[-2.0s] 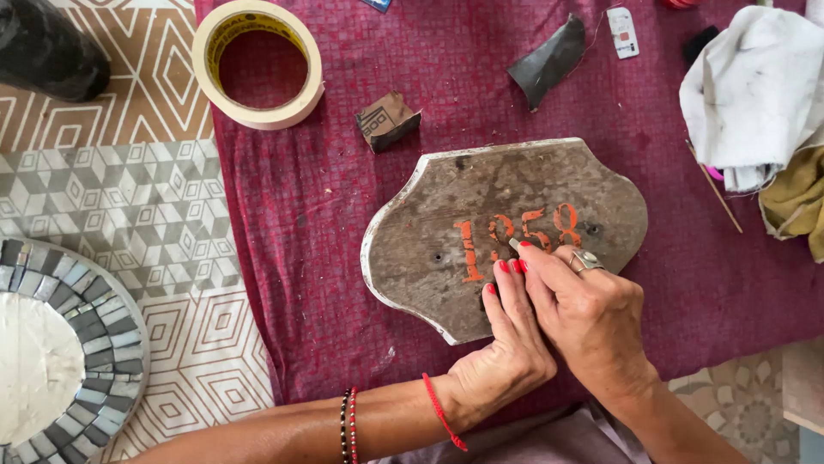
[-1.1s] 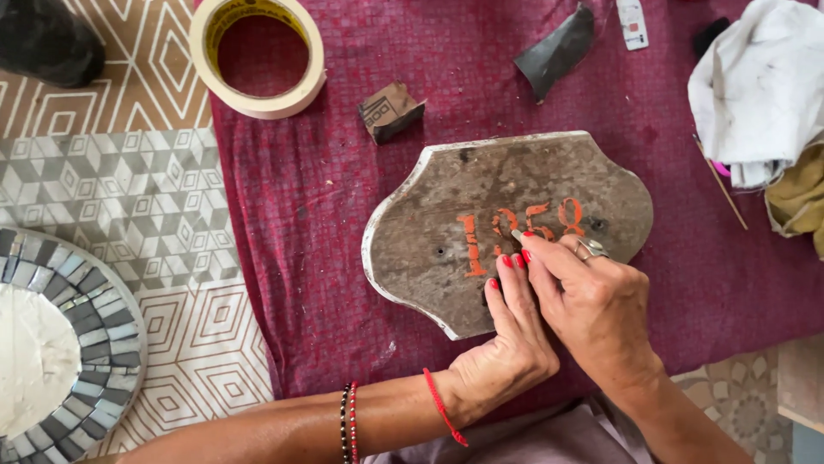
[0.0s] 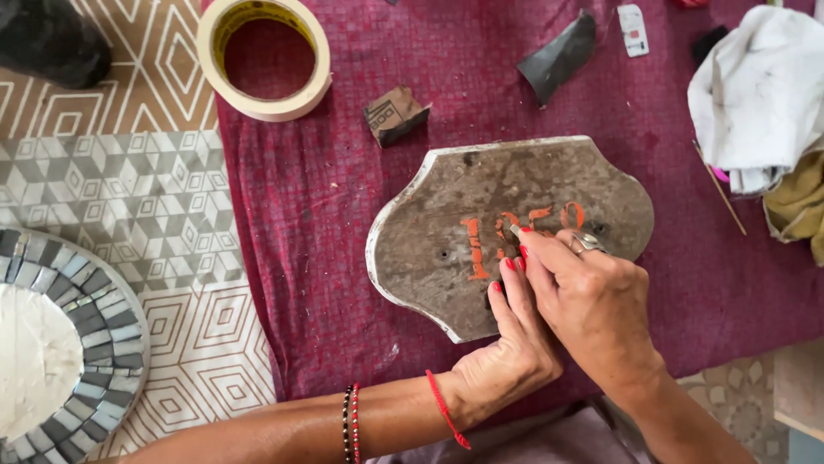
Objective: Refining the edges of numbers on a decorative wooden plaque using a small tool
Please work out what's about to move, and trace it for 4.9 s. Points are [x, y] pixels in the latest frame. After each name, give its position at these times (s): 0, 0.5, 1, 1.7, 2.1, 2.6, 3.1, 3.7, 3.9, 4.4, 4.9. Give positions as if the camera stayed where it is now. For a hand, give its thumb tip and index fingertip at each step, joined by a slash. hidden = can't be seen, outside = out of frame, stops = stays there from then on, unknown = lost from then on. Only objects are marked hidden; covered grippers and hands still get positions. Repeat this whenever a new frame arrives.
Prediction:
small metal scraping blade: [519, 233] [524, 241] [516, 226] [518, 230] [514, 229] [512, 224] [510, 227] [509, 227] [533, 244] [654, 257] [668, 259]
left hand: [535, 314]/[540, 268] [532, 313]/[537, 268] [537, 322]/[536, 271] [536, 316]/[540, 268] [538, 315]/[541, 268] [537, 316]/[538, 268] [532, 315]/[534, 268] [534, 317]/[537, 268] [528, 318]/[537, 269] [538, 338]/[513, 211] [547, 289]/[522, 182]
right hand: [534, 246]/[523, 237] [541, 251]/[528, 239] [529, 240]/[519, 226] [530, 245]/[521, 233] [530, 243]/[516, 231] [529, 236]/[513, 225] [525, 242]/[512, 225] [524, 240]/[512, 226] [531, 237]/[520, 225] [660, 248]/[661, 213] [674, 241]/[679, 209]

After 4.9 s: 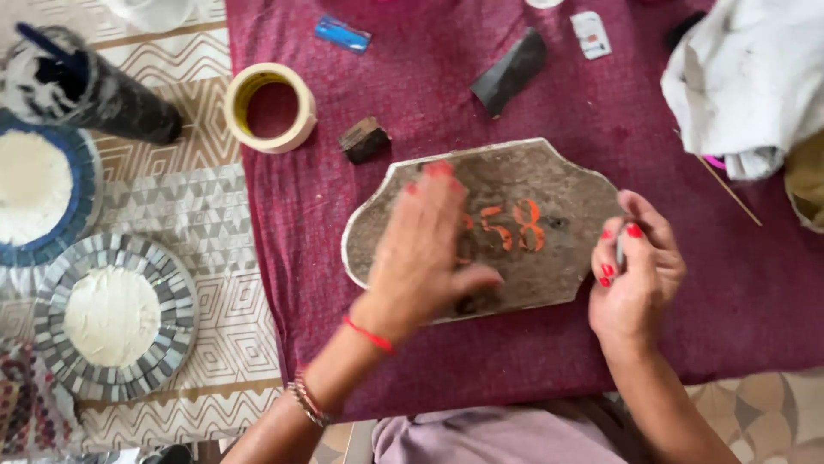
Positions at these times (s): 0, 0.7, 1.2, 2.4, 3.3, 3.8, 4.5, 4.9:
small metal scraping blade: [621, 247] [616, 232] [613, 242] [543, 233] [537, 227] [536, 227] [537, 223] [548, 209]
left hand: [498, 279]/[456, 184] [495, 287]/[435, 193] [479, 325]/[420, 224] [548, 316]/[556, 267] [552, 301]/[559, 259] [550, 300]/[559, 258] [558, 305]/[563, 260] [550, 292]/[558, 251]
right hand: [625, 230]/[627, 198] [618, 222]/[621, 194] [620, 223]/[609, 202] [552, 250]/[546, 230] [539, 241]/[539, 227] [540, 242]/[539, 229] [540, 238]/[537, 224] [559, 226]/[552, 209]

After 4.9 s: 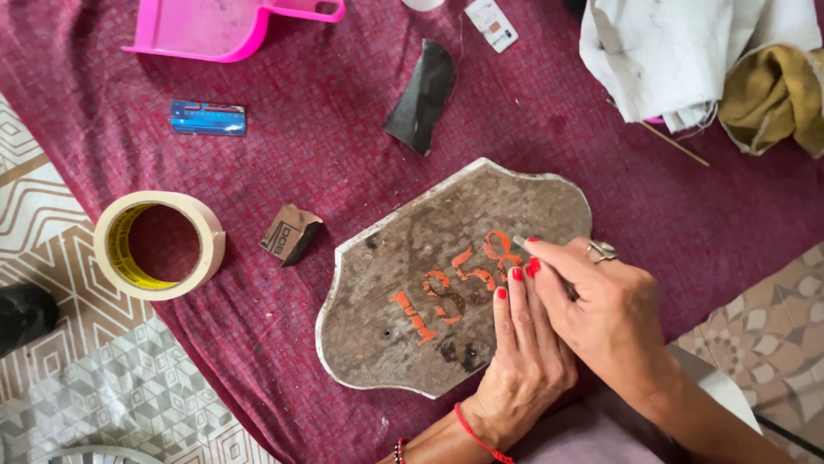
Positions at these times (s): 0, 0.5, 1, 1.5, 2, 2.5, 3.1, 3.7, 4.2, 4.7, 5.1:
small metal scraping blade: [524, 245] [518, 263] stops
right hand: [543, 261]/[528, 243] [532, 276]/[520, 257] [526, 276]/[518, 263] stops

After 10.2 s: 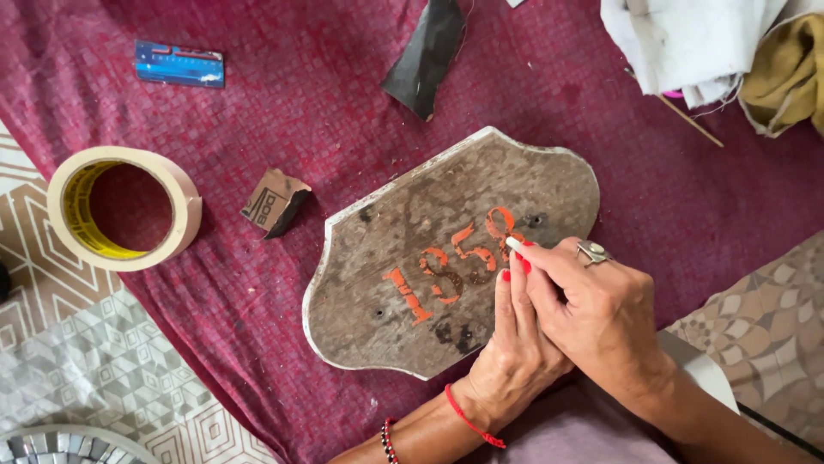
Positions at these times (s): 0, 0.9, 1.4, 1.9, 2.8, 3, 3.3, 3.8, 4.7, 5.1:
small metal scraping blade: [518, 246] [517, 245] [506, 236] [520, 245] [510, 235] [550, 222] [578, 224] [529, 243] [521, 242] [520, 240]
left hand: [558, 318]/[553, 267] [559, 317]/[551, 268] [552, 318]/[552, 267] [554, 313]/[550, 265] [552, 317]/[548, 266] [561, 303]/[558, 249] [580, 328]/[518, 223] [555, 334]/[545, 275] [533, 333]/[537, 283] [531, 332]/[535, 289]
right hand: [531, 253]/[522, 245] [531, 254]/[521, 249] [523, 246]/[510, 232] [534, 253]/[520, 238] [527, 250]/[511, 236] [563, 235]/[556, 220] [585, 237]/[575, 213] [540, 261]/[529, 237] stops

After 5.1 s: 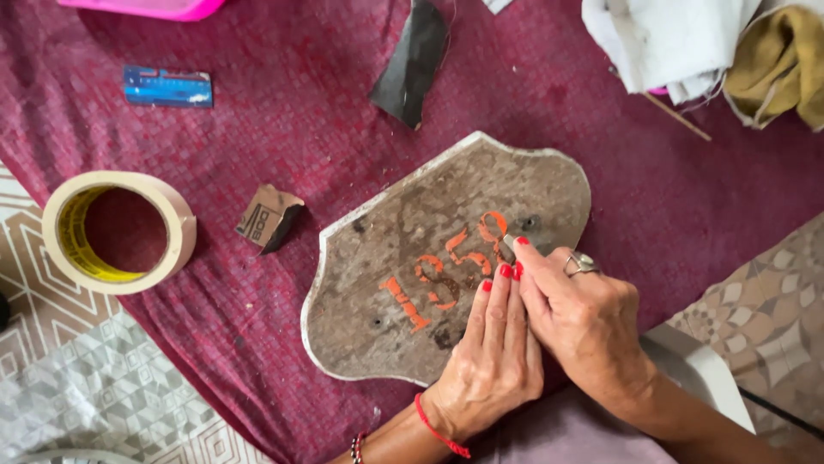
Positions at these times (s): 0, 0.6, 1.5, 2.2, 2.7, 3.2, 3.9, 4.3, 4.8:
left hand: [527, 335]/[530, 292] [530, 334]/[531, 291] [530, 336]/[533, 293] [532, 337]/[534, 295] [530, 335]/[532, 291] [528, 333]/[530, 294] [544, 325]/[529, 296] stops
right hand: [528, 262]/[518, 241] [528, 264]/[519, 242] [530, 264]/[519, 242] [531, 255]/[518, 237] [535, 265]/[519, 241] [531, 256]/[515, 237] [526, 236]/[510, 232] [553, 216]/[521, 226] [535, 219]/[510, 230]

